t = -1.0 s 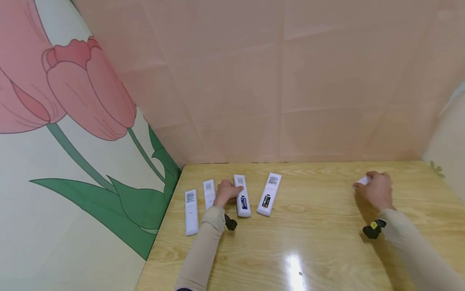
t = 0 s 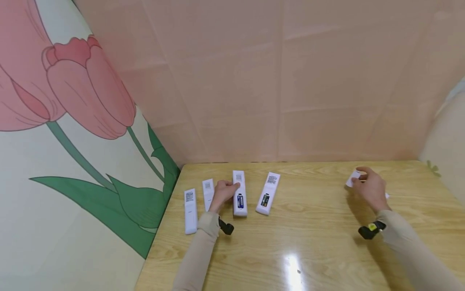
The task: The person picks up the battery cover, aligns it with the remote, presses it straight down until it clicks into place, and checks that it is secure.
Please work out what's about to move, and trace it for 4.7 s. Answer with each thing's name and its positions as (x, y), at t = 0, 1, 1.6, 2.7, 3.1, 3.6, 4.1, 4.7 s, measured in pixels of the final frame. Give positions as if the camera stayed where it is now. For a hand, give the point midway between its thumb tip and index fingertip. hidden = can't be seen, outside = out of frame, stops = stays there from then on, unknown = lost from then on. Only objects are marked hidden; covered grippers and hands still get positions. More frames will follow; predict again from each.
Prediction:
white remote with blue batteries: (240, 193) (246, 193) (248, 192) (255, 190) (256, 190) (259, 191) (261, 190) (264, 191)
white battery cover: (353, 179) (336, 180) (326, 182) (309, 186) (302, 187) (299, 187) (295, 188) (289, 191)
left hand: (246, 185) (251, 187) (252, 184) (259, 181) (261, 180) (264, 180) (267, 180) (270, 181)
right hand: (363, 173) (348, 174) (338, 176) (320, 179) (313, 180) (310, 180) (306, 181) (299, 185)

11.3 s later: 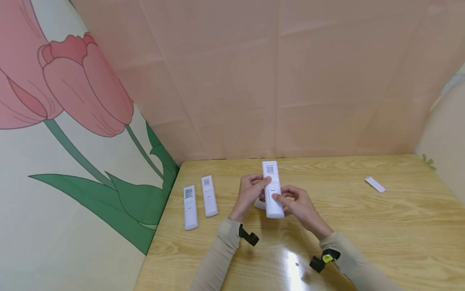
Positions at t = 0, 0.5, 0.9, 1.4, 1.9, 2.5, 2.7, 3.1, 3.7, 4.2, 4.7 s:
white remote with blue batteries: (272, 189) (272, 189) (272, 190) (270, 190) (261, 187) (252, 186) (249, 185) (245, 183) (239, 183) (236, 185) (234, 188)
left hand: (278, 178) (278, 178) (279, 178) (274, 178) (265, 176) (255, 176) (252, 175) (248, 174) (241, 175) (238, 178) (237, 183)
right hand: (283, 195) (283, 195) (283, 195) (280, 195) (277, 198) (268, 200) (266, 199) (261, 198) (255, 197) (252, 199) (250, 201)

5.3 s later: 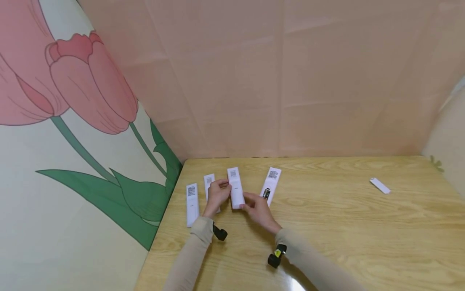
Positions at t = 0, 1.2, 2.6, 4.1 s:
left hand: (239, 184) (235, 185) (236, 189) (259, 182)
right hand: (250, 201) (244, 200) (245, 202) (285, 187)

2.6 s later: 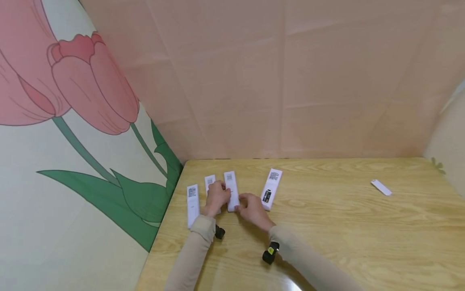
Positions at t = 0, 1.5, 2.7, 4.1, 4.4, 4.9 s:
left hand: (237, 190) (260, 183) (275, 188) (277, 185) stops
right hand: (246, 203) (286, 188) (326, 178) (370, 173) (374, 175) (382, 180)

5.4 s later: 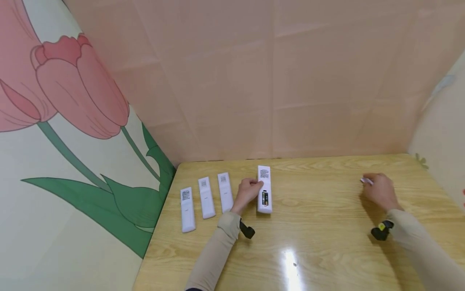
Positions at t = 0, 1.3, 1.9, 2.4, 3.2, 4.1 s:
white battery cover: (367, 181) (368, 189) (356, 185) (344, 183) (327, 183) (312, 187)
right hand: (375, 180) (378, 181) (364, 177) (355, 175) (338, 175) (322, 179)

